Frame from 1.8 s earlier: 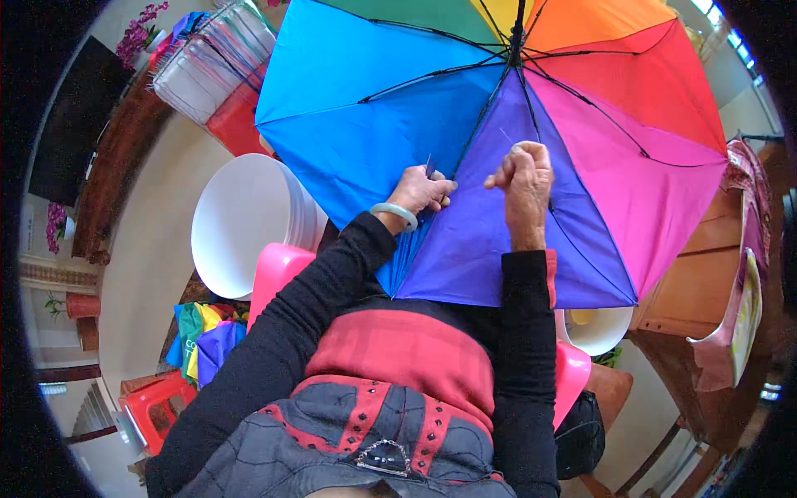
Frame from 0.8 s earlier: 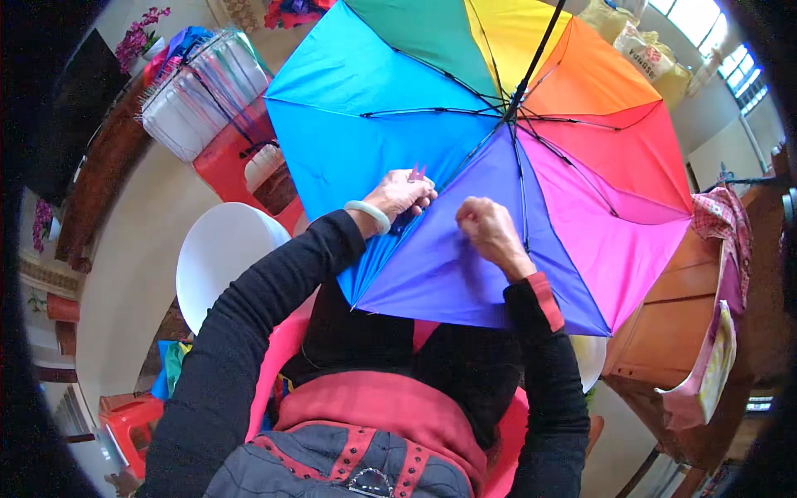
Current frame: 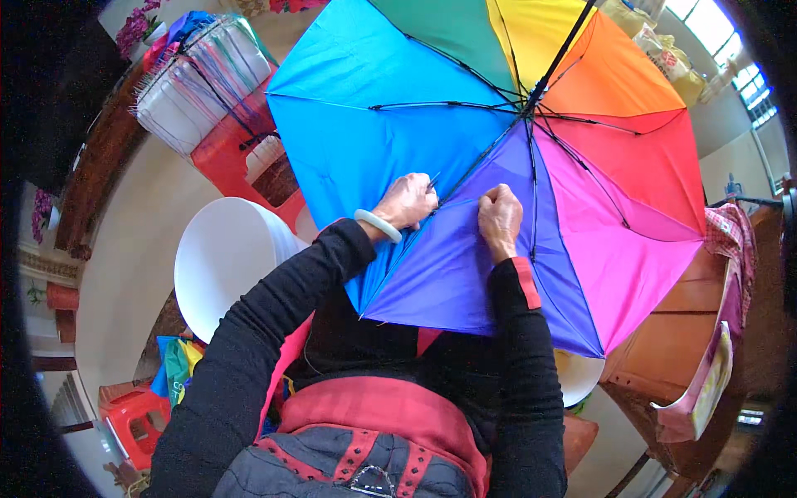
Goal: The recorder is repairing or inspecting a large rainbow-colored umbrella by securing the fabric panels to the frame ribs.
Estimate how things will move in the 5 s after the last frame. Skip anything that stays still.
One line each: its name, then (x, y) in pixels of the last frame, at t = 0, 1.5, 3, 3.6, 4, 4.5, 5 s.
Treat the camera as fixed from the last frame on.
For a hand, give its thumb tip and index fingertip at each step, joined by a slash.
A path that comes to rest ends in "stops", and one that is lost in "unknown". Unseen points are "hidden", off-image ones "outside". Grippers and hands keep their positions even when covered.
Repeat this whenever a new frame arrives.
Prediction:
rainbow umbrella: (508, 137) (508, 137) (500, 142) (501, 142) (503, 140) (520, 136) (509, 155)
small thread snips: (430, 184) (417, 166) (429, 197) (422, 211) (417, 220) (430, 181) (425, 207)
sewing needle with thread: (478, 200) (441, 201) (447, 209) hidden hidden hidden hidden
left hand: (436, 199)/(427, 202) (439, 175)/(435, 182) (423, 209)/(417, 197) (430, 207)/(426, 205) (409, 225)/(405, 220) (416, 190)/(416, 183) (415, 218)/(409, 210)
right hand: (488, 196)/(490, 199) (457, 188)/(452, 188) (462, 200)/(464, 196) (450, 204)/(455, 206) (615, 197)/(607, 191) (669, 284)/(666, 282) (614, 276)/(612, 274)

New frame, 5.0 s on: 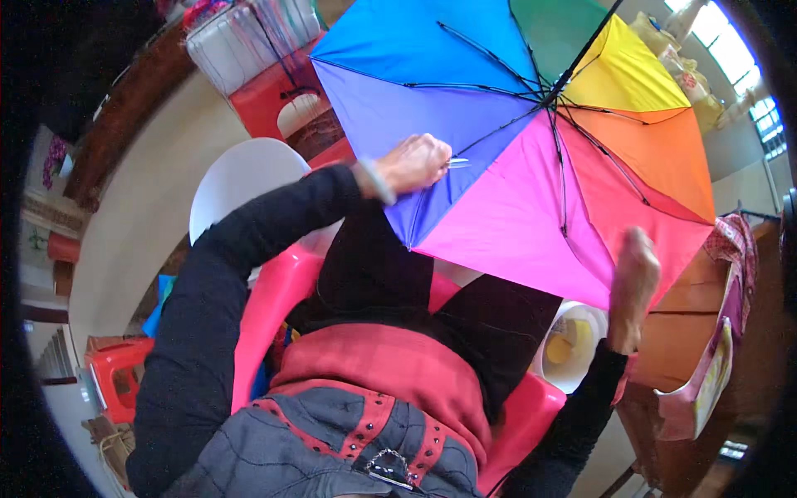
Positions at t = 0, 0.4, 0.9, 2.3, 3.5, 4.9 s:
rainbow umbrella: (533, 124) (542, 123) (531, 120) (533, 123) (530, 142) (525, 138)
small thread snips: (453, 163) (386, 219) (354, 209) (466, 179) (442, 185) (427, 178)
left hand: (442, 172)/(438, 165) (383, 219)/(391, 205) (360, 214)/(358, 202) (457, 183)/(451, 183) (453, 196)/(450, 210) (444, 186)/(443, 197)
right hand: (624, 244)/(622, 242) (436, 206)/(432, 196) (453, 233)/(451, 229) (695, 288)/(693, 284) (468, 207)/(472, 206) (468, 207)/(464, 203)

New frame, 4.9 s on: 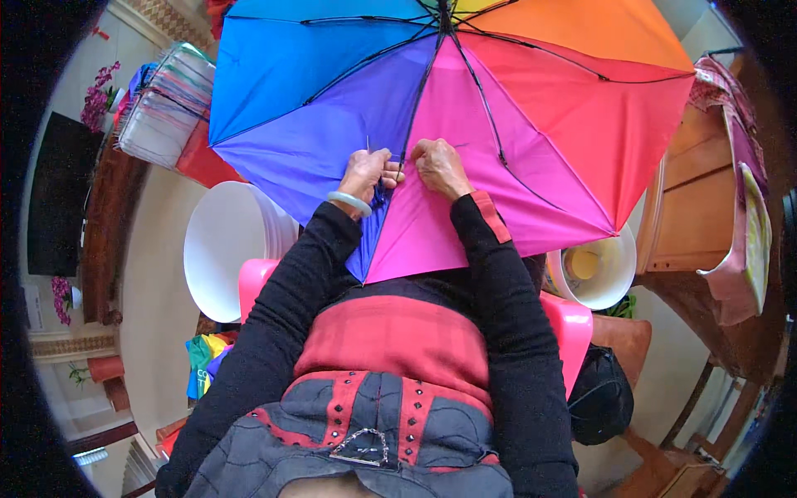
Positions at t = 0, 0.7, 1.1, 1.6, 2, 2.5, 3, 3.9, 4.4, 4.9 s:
sewing needle with thread: (408, 159) (440, 124) (425, 150) (411, 160) (408, 154) (414, 166) stops
right hand: (420, 157)/(416, 156) (447, 119)/(446, 124) (430, 145)/(435, 143) (421, 158)/(424, 159) (416, 151)/(418, 151) (422, 163)/(423, 162) (420, 163)/(420, 169) (418, 162)/(420, 169) (424, 154)/(424, 159) (422, 155)/(423, 158)

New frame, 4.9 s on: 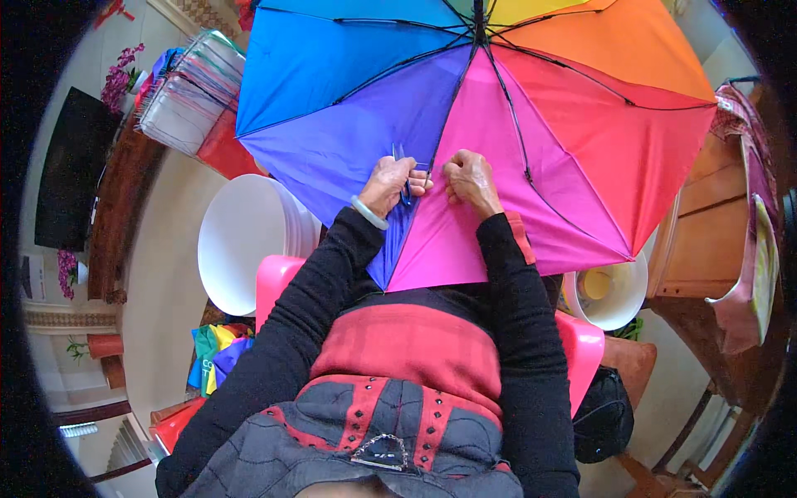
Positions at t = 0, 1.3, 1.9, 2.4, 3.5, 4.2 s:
rainbow umbrella: (476, 77) (468, 74) (470, 63) stops
small thread snips: (400, 158) (401, 158) (423, 154) (408, 133) (433, 139) (425, 143)
sewing needle with thread: (438, 171) (466, 150) (449, 154) (433, 155) (454, 159) (456, 131)
left hand: (415, 158)/(421, 167) (423, 161)/(423, 170) (431, 158)/(429, 151) (428, 142)/(424, 149) (431, 154)/(421, 151) (440, 150)/(434, 141)
right hand: (447, 165)/(448, 169) (471, 145)/(470, 145) (461, 126)/(458, 129) (442, 155)/(439, 152) (461, 151)/(462, 154) (480, 117)/(478, 118)

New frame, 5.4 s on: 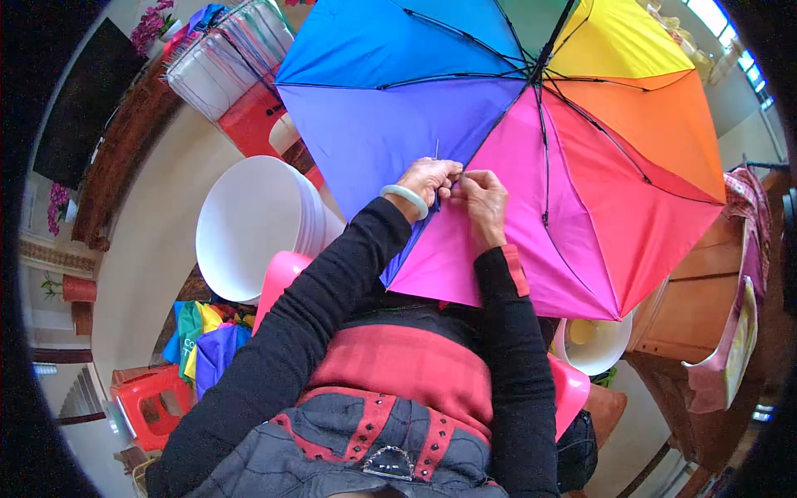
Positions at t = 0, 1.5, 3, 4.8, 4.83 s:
small thread snips: (436, 157) (449, 166) (418, 150) (343, 187) (341, 184)
sewing needle with thread: (458, 177) (486, 174) hidden hidden hidden
left hand: (461, 165)/(456, 170) (444, 181)/(440, 172) (412, 159)/(408, 150) (344, 191)/(341, 179) (344, 190)/(341, 178)
right hand: (464, 177)/(465, 176) (488, 173)/(490, 173) (543, 171)/(541, 173) (436, 217)/(436, 212) (440, 220)/(440, 216)

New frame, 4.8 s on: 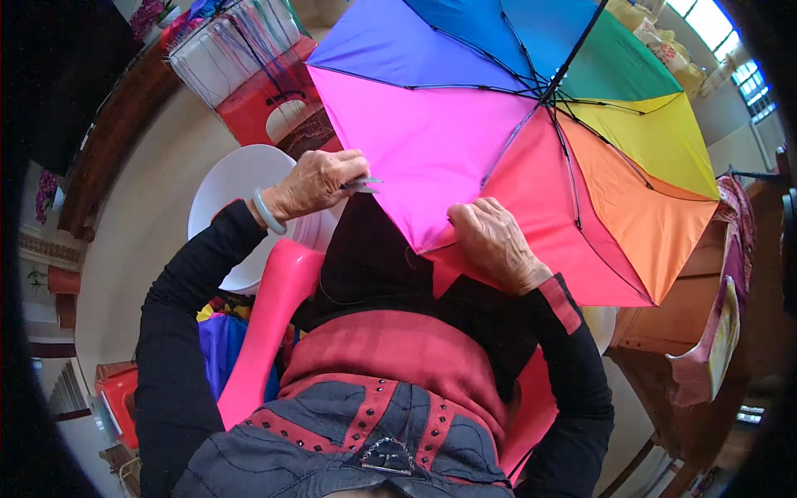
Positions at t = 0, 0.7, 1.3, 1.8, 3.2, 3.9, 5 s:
rainbow umbrella: (529, 118) (545, 125) (533, 114) (530, 113) (523, 118) (528, 127) (527, 133)
small thread snips: (360, 184) (444, 269) (526, 193) (513, 192) (467, 192) (456, 190) (453, 187)
sewing needle with thread: hidden hidden hidden hidden hidden (516, 189) (477, 194)
left hand: (362, 190)/(360, 178) (435, 264)/(437, 251) (531, 210)/(504, 196) (512, 196)/(499, 184) (463, 208)/(455, 205) (470, 199)/(468, 208) (470, 193)/(468, 205)
right hand: (459, 224)/(460, 221) (498, 222)/(503, 219) (669, 259)/(671, 258) (653, 270)/(655, 272) (624, 204)/(617, 207) (526, 188)/(521, 189) (481, 197)/(482, 198)

